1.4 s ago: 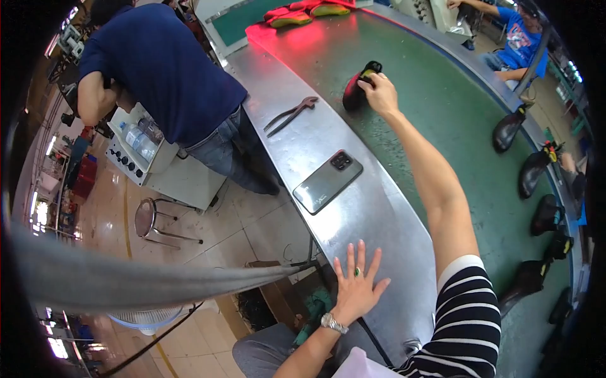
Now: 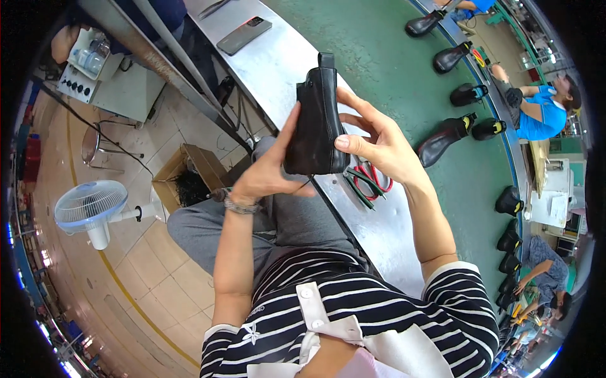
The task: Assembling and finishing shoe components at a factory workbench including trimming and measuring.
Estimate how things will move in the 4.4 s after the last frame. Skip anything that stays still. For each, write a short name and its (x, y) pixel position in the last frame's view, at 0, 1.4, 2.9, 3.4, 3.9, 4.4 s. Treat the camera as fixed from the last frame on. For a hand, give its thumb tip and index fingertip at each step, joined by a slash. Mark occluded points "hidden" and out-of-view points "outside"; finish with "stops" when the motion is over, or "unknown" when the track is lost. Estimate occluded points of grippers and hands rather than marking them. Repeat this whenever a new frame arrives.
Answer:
black leather ankle boot: (316, 123) (292, 126) (306, 128) (299, 118) (307, 128) (302, 107)
left hand: (314, 186)/(293, 100) (282, 96)/(296, 82) (299, 98)/(308, 81) (280, 83)/(302, 80) (302, 110)/(297, 80) (289, 85)/(290, 70)
right hand: (336, 145)/(338, 89) (310, 189)/(311, 114) (306, 162)/(325, 108) (302, 185)/(319, 107) (314, 143)/(318, 89) (305, 112)/(318, 79)

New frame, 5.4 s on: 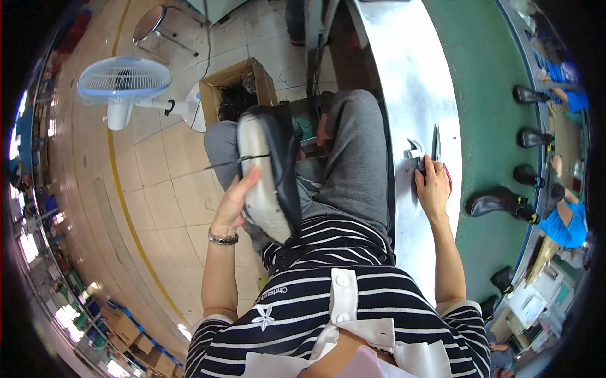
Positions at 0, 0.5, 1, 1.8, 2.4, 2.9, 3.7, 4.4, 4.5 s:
black leather ankle boot: (268, 175) (295, 163) (291, 159) (294, 159) (294, 163) stops
green-handled lasting pliers: (418, 161) (352, 157) (316, 135) (328, 126) (289, 108) (321, 112) (413, 125) stops
red-handled scissors: (441, 165) (441, 165) (441, 165) (441, 165) (441, 165) (441, 165) (437, 175) (334, 202) (332, 204)
left hand: (252, 170)/(262, 166) (295, 151)/(285, 132) (284, 113)/(289, 94) (283, 108)/(286, 95) (282, 111)/(284, 94) (284, 124)/(280, 95) (274, 108)/(274, 94) (272, 96)/(277, 91) (279, 98)/(282, 93)
right hand: (418, 173)/(426, 156) (362, 168)/(355, 131) (322, 147)/(324, 114) (345, 150)/(332, 112) (316, 122)/(292, 79) (340, 133)/(326, 87) (431, 189)/(443, 184) (356, 242)/(343, 216) (356, 237)/(340, 221)

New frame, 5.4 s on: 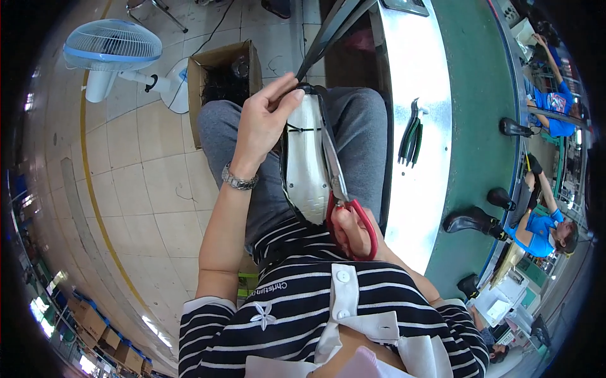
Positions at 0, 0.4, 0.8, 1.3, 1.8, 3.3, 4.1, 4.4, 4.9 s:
green-handled lasting pliers: (412, 133) (412, 133) (412, 133) (412, 127) (399, 157) (302, 124) (302, 151) (303, 163) (318, 199)
red-handled scissors: (343, 198) (422, 187) (416, 200) stops
thin black tie strap: (303, 129) (298, 132) (115, 149) hidden hidden hidden hidden hidden hidden
left hand: (299, 98)/(292, 77) (295, 138)/(296, 120) (152, 124)/(152, 104) (244, 142)/(229, 129) (279, 181)/(274, 196) (301, 159)/(290, 124) (300, 158)/(290, 124) (305, 169)/(290, 122) (272, 164)/(295, 138)
right hand: (341, 210)/(337, 228) (414, 191)/(415, 190) (427, 159)/(435, 157) (403, 121)/(429, 119) (403, 166)/(398, 129) (343, 125)/(293, 102) (332, 149)/(292, 124) (335, 165)/(294, 136) (360, 196)/(312, 169)

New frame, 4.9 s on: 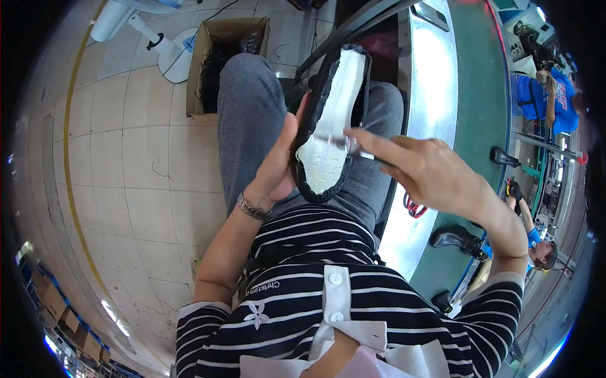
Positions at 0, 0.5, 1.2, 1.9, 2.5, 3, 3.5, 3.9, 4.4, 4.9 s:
black leather ankle boot: (331, 125) (336, 123) (335, 122) (330, 123) (330, 121) (329, 121) (327, 114) (328, 117) (330, 119) (368, 85)
green-handled lasting pliers: (365, 151) (355, 168) (328, 144) (337, 119) (332, 135) (347, 170) (325, 171) (311, 219) (350, 154) (444, 136)
left hand: (296, 120)/(319, 104) (307, 129)/(318, 105) (322, 149)/(328, 132) (324, 151)/(323, 115) (308, 148)/(319, 124) (288, 141)/(310, 126) (320, 182)/(312, 141) (330, 198)/(303, 126) (340, 204)/(322, 152) (404, 91)/(408, 69)
right hand: (388, 169)/(350, 126) (384, 173)/(332, 159) (370, 152)/(315, 118) (355, 143)/(329, 96) (350, 156)/(327, 111) (379, 174)/(320, 168) (350, 173)/(296, 159) (339, 220)/(292, 233) (367, 171)/(324, 155) (444, 132)/(443, 110)

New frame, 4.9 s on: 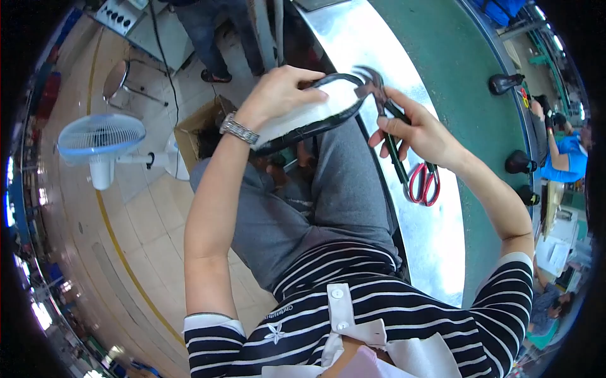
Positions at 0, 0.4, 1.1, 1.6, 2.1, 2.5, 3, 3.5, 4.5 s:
black leather ankle boot: (305, 115) (294, 105) (309, 118) (302, 118) (307, 115) (303, 115) (302, 114) (305, 113) (299, 118)
green-handled lasting pliers: (390, 118) (365, 109) (347, 115) (350, 71) (353, 88) (354, 67) (341, 87) (341, 89) (333, 78)
left hand: (326, 104)/(323, 76) (298, 60)/(282, 70) (321, 138)/(308, 89) (321, 136)/(310, 99) (322, 134)/(311, 98) (321, 133)/(311, 97) (323, 132)/(310, 97) (330, 130)/(315, 97) (308, 133)/(292, 98)
right hand: (382, 117)/(376, 91) (354, 107)/(342, 84) (353, 132)/(344, 96) (360, 96)/(348, 52) (353, 103)/(343, 64) (356, 92)/(354, 53) (346, 102)/(337, 60) (349, 105)/(340, 61) (340, 110)/(319, 62)

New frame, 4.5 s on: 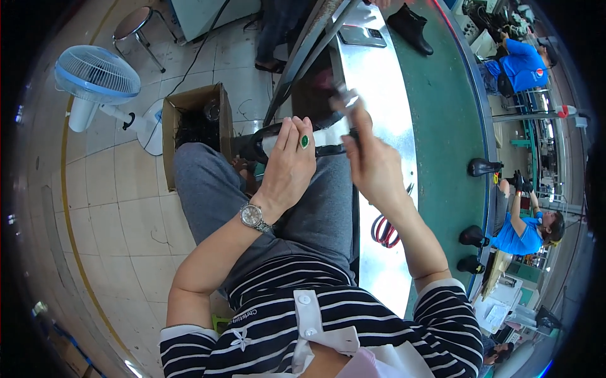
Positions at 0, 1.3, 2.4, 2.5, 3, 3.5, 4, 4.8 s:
black leather ankle boot: (303, 140) (308, 134) (388, 136) (394, 144) (415, 161) (413, 157) (409, 142) (425, 175)
green-handled lasting pliers: (352, 118) (307, 137) (414, 211) (422, 212) (431, 210) (425, 205) (385, 198) hidden
left hand: (305, 156)/(306, 120) (278, 160)/(281, 119) (369, 184)/(384, 103) (372, 187)/(394, 111) (395, 202)/(435, 135) (398, 198)/(429, 123) (386, 184)/(423, 108) (438, 192)/(414, 117)
right hand: (345, 147)/(348, 100) (313, 153)/(314, 109) (406, 213)/(408, 200) (417, 210)/(410, 203) (429, 201)/(420, 232) (419, 203)/(417, 230) (382, 192)/(385, 195) (427, 205)/(428, 173)

